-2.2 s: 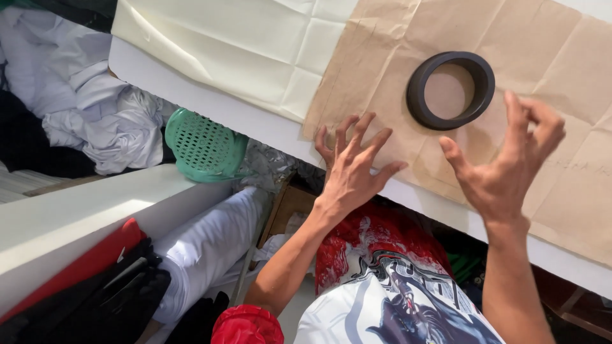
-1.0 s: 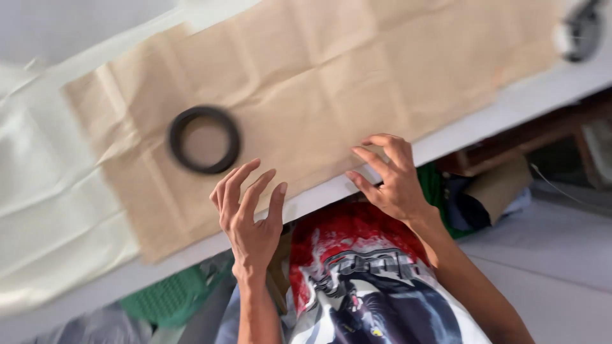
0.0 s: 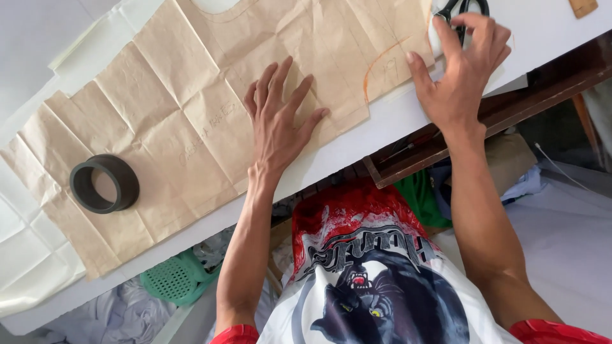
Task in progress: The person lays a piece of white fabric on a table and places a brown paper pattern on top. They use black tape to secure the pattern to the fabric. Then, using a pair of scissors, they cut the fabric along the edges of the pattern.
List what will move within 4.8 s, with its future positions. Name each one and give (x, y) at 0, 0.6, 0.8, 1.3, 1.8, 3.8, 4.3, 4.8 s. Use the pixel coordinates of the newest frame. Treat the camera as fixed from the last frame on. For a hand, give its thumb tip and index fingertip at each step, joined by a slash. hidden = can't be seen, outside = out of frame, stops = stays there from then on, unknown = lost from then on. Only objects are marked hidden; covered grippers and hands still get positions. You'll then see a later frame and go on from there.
black tailor scissors: (459, 11) (466, 0) outside outside outside outside stops
left hand: (328, 110)/(312, 81) (338, 110)/(320, 74) (346, 108)/(328, 73) (348, 111)/(325, 66) (347, 110)/(326, 64) (347, 115)/(330, 73) (349, 112)/(332, 69) (348, 109)/(326, 72)
right hand: (406, 58)/(427, 28) (421, 22)/(430, 29) (421, 18)/(431, 27) (442, 11)/(447, 9) outside unknown

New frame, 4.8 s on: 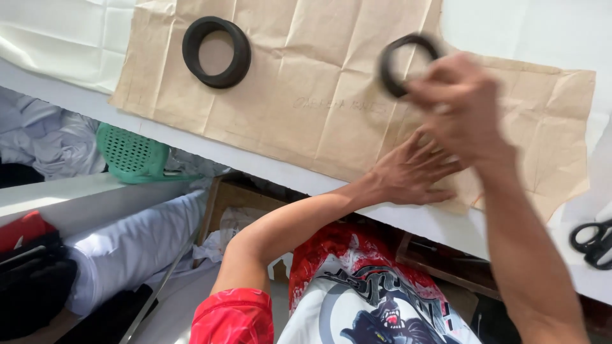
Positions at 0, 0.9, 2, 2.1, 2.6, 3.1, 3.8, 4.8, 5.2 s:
small black tape ring: (411, 67) (363, 95) stops
black tailor scissors: (595, 241) (595, 241) (595, 241) (595, 241) (595, 241) (595, 241) outside (402, 285) (424, 278)
left hand: (455, 194)/(475, 158) (452, 201)/(477, 163) (461, 204)/(498, 166) (458, 202)/(505, 165) (460, 203)/(508, 165) (458, 204)/(505, 164) (461, 204)/(508, 162) (453, 198)/(501, 156) (527, 183)/(551, 162)
right hand: (418, 98)/(416, 91) (516, 243)/(520, 236) (591, 263)/(601, 258) (590, 267)/(590, 263) (606, 284)/(601, 277) (542, 260)/(543, 252) (598, 232)/outside (386, 311)/(405, 283) (409, 300)/(431, 283)

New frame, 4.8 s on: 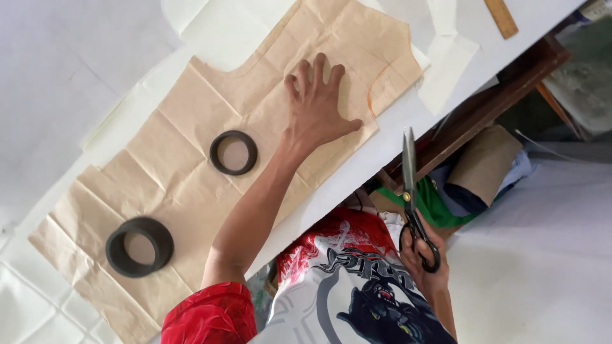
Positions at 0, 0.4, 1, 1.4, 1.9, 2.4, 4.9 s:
black tailor scissors: (412, 205) (421, 180) (502, 89) (524, 88) (525, 94) (508, 113) outside
short white fabric scrap: (446, 74) (446, 74) outside (477, 6) outside stops
left hand: (359, 125)/(341, 72) (375, 63)/(366, 38) (398, 39)/(374, 5) (404, 28)/(375, 1) (399, 26)/(372, 2) (404, 33)/outside (474, 102)/(475, 94)
right hand: (418, 239)/(411, 203) (425, 210)/(426, 179) (519, 126)/(505, 98) (561, 114)/(529, 93) (562, 117)/(523, 99) (542, 143)/(508, 122) outside

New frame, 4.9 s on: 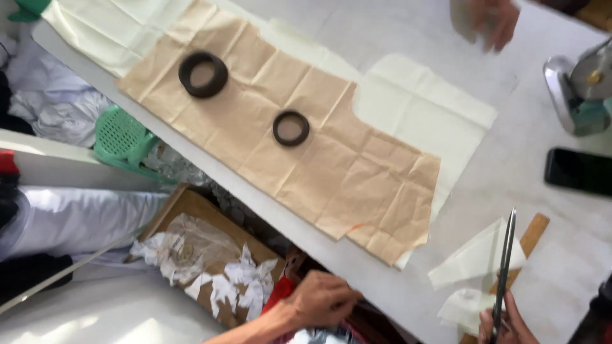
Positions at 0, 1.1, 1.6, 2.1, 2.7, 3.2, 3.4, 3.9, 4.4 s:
brown paper pattern: (282, 139) (282, 139) (282, 139) (282, 139) (271, 127) (282, 130) (282, 124) (288, 123) (280, 123)
small black tape ring: (291, 128) (291, 128) (291, 128) (291, 128) (294, 122) (473, 132) hidden hidden hidden
black tailor scissors: (502, 287) (475, 257) hidden hidden (475, 274) stops
left hand: (356, 301)/(363, 301) (306, 276)/(312, 274) (182, 127)/(184, 125) (165, 18)/(163, 18) (180, 38)/(173, 31) (165, 30)/(162, 27) (158, 29)/(151, 25) (162, 27)/(164, 28) (174, 31)/(168, 32)
right hand: (493, 312)/(503, 298) (459, 284)/(474, 270) unknown

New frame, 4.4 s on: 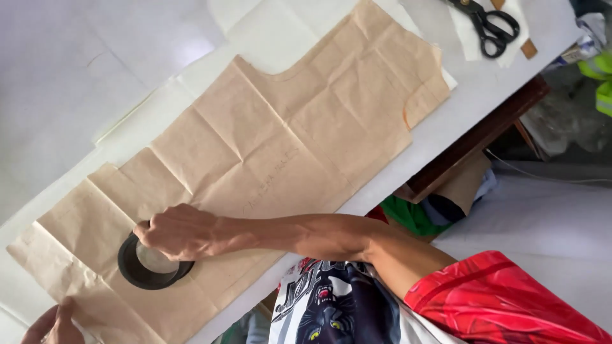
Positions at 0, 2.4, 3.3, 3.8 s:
large black tape ring: (155, 257) hidden hidden (276, 3)
left hand: (68, 296)/(65, 306) (48, 309)/(63, 309) (51, 306)/(52, 305) (94, 315)/(83, 314)

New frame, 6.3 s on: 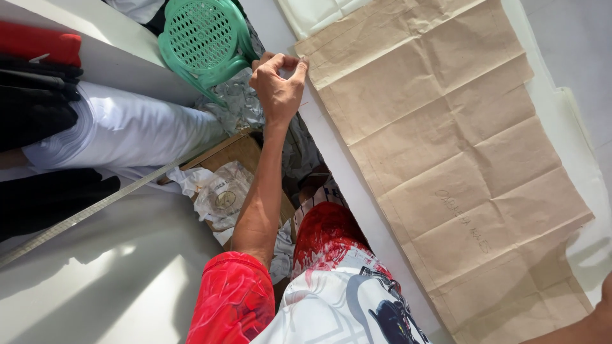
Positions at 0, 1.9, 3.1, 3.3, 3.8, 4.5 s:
brown paper pattern: (454, 182) (455, 177) (451, 191) (451, 191) (459, 193) (462, 200)
left hand: (305, 59)/(303, 68) (307, 63)/(303, 73) (339, 74)/(336, 73) (479, 199)/(481, 200) (527, 341)/(541, 338) outside

